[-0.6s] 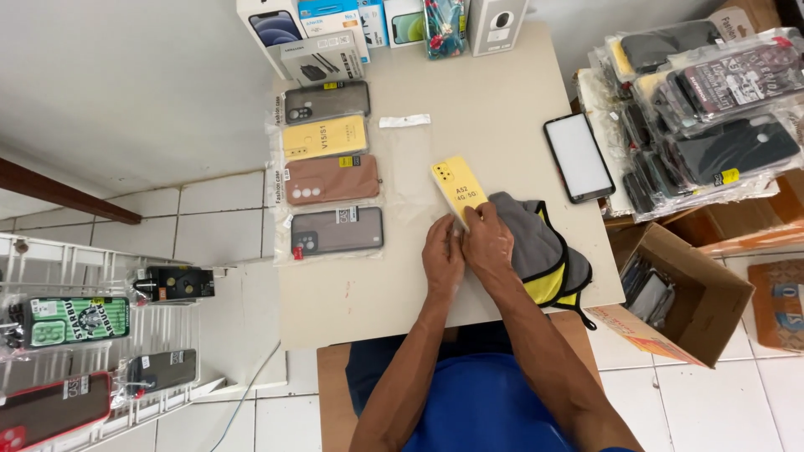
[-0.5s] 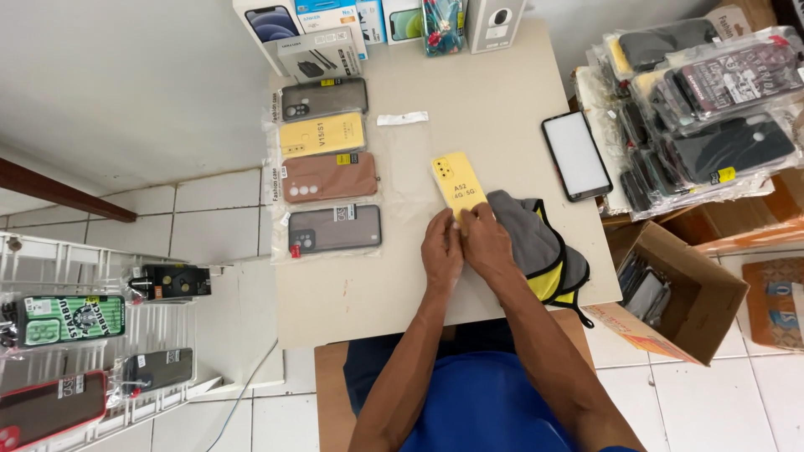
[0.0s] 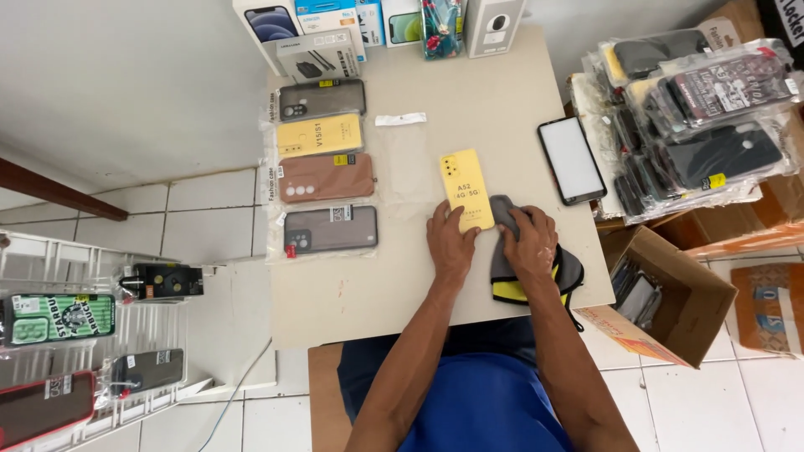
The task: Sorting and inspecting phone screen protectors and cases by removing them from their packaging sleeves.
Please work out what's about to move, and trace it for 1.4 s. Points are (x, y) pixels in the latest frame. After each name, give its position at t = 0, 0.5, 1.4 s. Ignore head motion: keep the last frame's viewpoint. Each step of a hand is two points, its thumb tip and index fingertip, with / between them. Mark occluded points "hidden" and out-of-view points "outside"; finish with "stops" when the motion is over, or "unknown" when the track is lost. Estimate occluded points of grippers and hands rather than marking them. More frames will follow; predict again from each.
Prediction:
gray and yellow cleaning cloth: (531, 256) (525, 245) (503, 195)
right hand: (501, 228)/(511, 211) (515, 211)/(513, 189) (456, 171)/(447, 161)

